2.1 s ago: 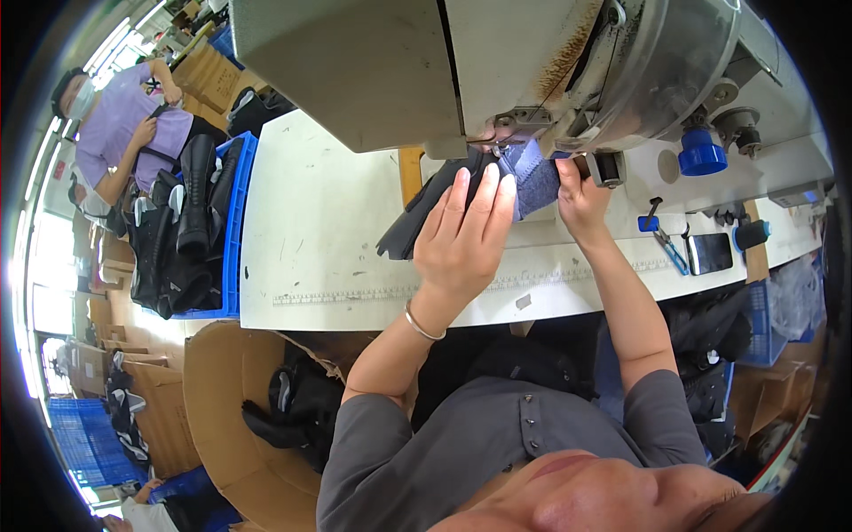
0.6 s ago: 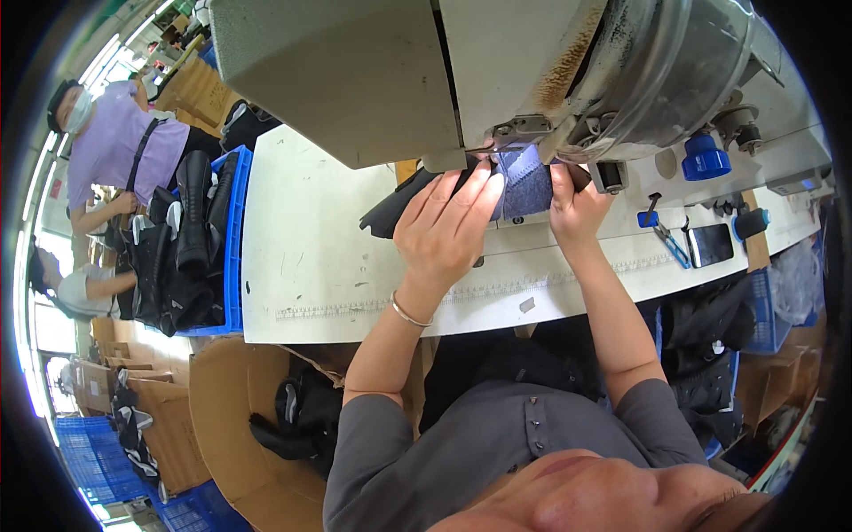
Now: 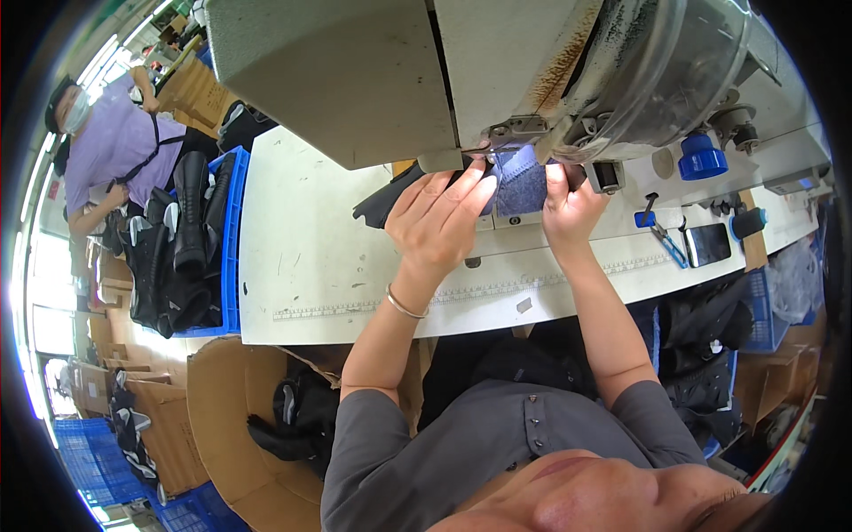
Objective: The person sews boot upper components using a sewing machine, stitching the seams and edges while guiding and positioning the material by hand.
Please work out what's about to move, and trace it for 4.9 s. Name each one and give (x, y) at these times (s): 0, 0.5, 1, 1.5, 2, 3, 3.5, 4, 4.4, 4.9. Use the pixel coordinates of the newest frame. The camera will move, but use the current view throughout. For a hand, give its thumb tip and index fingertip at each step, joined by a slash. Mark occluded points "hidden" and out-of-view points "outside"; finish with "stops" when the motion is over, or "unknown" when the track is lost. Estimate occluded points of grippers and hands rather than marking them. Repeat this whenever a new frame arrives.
black boot upper: (498, 181) (493, 173) (462, 180) (301, 193) (266, 271) hidden hidden hidden hidden hidden
black boot upper: hidden hidden hidden hidden hidden hidden hidden hidden (472, 392) (486, 379)
left hand: (471, 189)/(488, 181) (458, 180)/(477, 164) (463, 169)/(459, 152) (364, 240)/(333, 224) (352, 324)/(306, 297) (474, 337)/(475, 334) (499, 360)/(490, 355) (589, 385)/(597, 359) (540, 373)/(511, 338) (510, 346)/(473, 338)
right hand: (535, 167)/(557, 144) (535, 165)/(545, 149) (543, 152)/(550, 137) (511, 248)/(500, 246) (375, 272)/(353, 264) (624, 373)/(621, 364) (728, 380)/(735, 385) (740, 380)/(747, 394) (566, 312)/(579, 322) (563, 320)/(554, 301)

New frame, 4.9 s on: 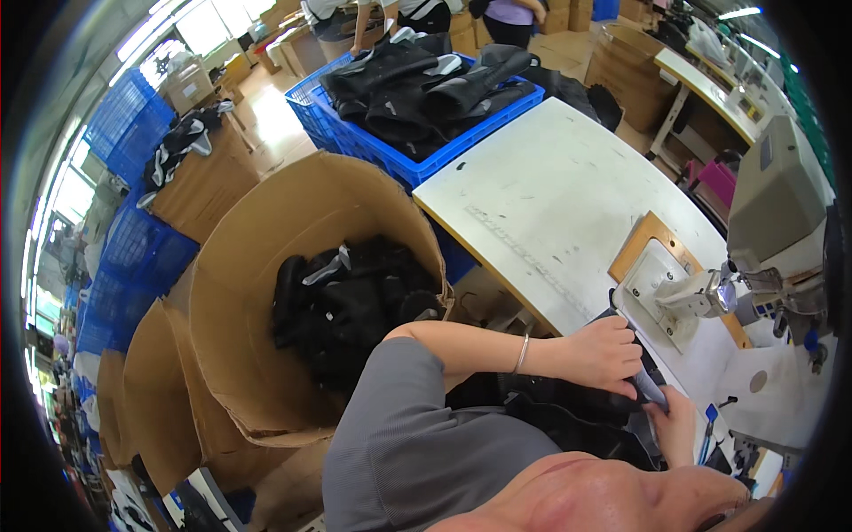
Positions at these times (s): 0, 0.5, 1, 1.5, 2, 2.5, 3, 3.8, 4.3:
black boot upper: (572, 406) (607, 376) (600, 380) (591, 367) (586, 362) (563, 381) (588, 381) (641, 353) (644, 336)
left hand: (628, 393)/(619, 366) (662, 338)/(639, 327) (663, 328)/(636, 326) (658, 340)/(648, 332) (634, 335)/(623, 343) (618, 342)/(617, 334) (632, 339)/(621, 330) (694, 311)/(680, 304) (707, 282)/(706, 278)
right hand: (645, 415)/(653, 397) (688, 397)/(698, 369) (701, 386)/(707, 365) (656, 362)/(670, 339) (638, 354)/(662, 346) (575, 351)/(593, 356) (657, 380)/(663, 380) (710, 324)/(717, 323) (718, 297)/(723, 292)

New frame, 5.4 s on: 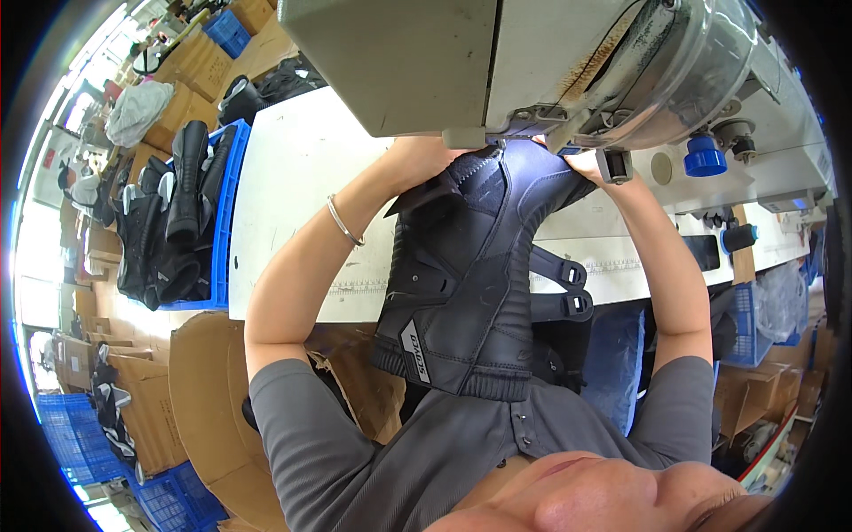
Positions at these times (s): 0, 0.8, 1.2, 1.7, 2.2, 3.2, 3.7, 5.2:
black boot upper: (469, 259) (454, 255) (447, 252) (443, 256) (427, 253) (429, 248) (431, 247) (448, 250)
left hand: (484, 143)/(482, 122) (465, 106)/(473, 88) (459, 93)/(472, 78) (444, 115)/(465, 85) (428, 84)/(452, 86) (465, 70)/(500, 86) (466, 77)/(496, 89) (477, 90)/(491, 96)
right hand: (544, 149)/(539, 138) (561, 161)/(561, 145) (526, 203)/(506, 188) (512, 203)/(503, 187) unknown

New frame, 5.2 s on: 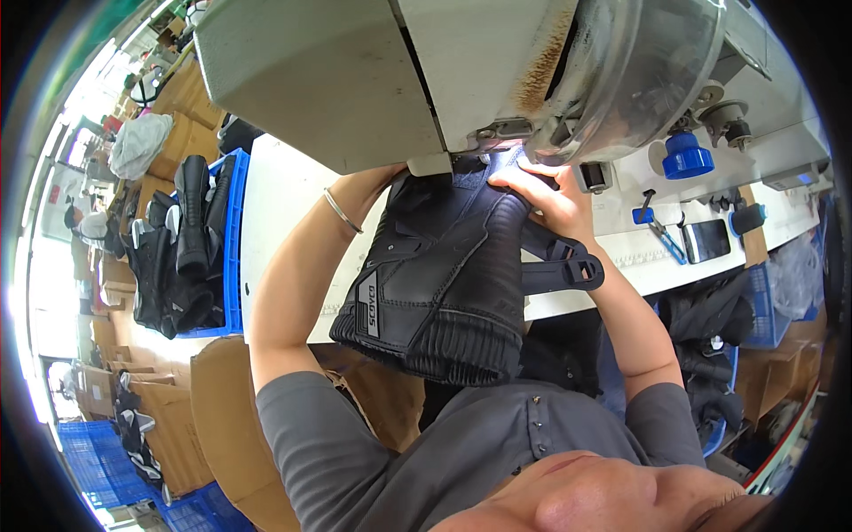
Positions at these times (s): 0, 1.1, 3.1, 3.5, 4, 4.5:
black boot upper: (446, 266) (484, 260) (480, 194) (492, 192) stops
left hand: (458, 101)/(475, 104) (473, 103)/(480, 102) (441, 229)/(443, 205) (469, 211)/(489, 181) (481, 212)/(492, 190) (483, 206)/(491, 188)
right hand: (520, 200)/(500, 174) (534, 198)/(528, 163) (620, 105)/(631, 97) (548, 196)/(564, 142) (547, 171)/(552, 152) (561, 165)/(557, 153)

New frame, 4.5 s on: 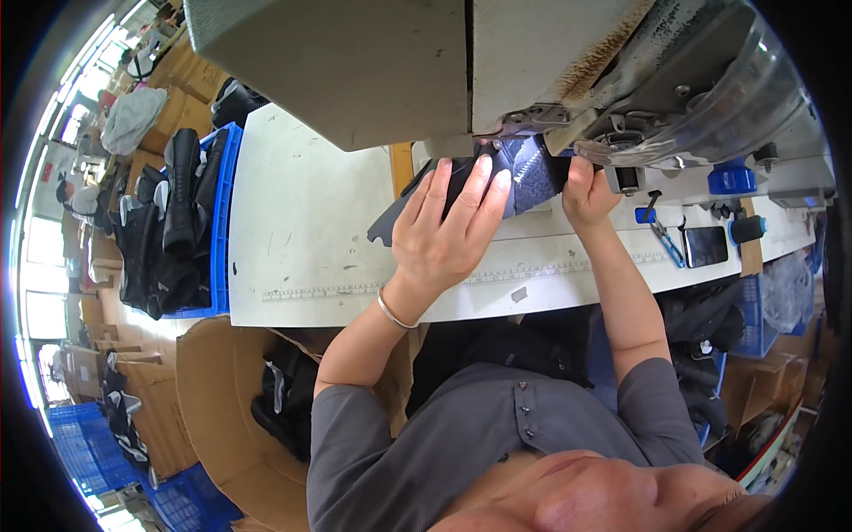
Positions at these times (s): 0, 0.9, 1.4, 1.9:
black boot upper: (499, 180) (508, 176) (507, 170) (514, 165)
left hand: (490, 194)/(500, 176) (481, 185)/(491, 172) (472, 173)/(485, 162) (463, 179)/(468, 158)
right hand: (573, 158)/(569, 145) (561, 156)/(570, 138) (548, 157)/(560, 152) (560, 150)/(558, 139)

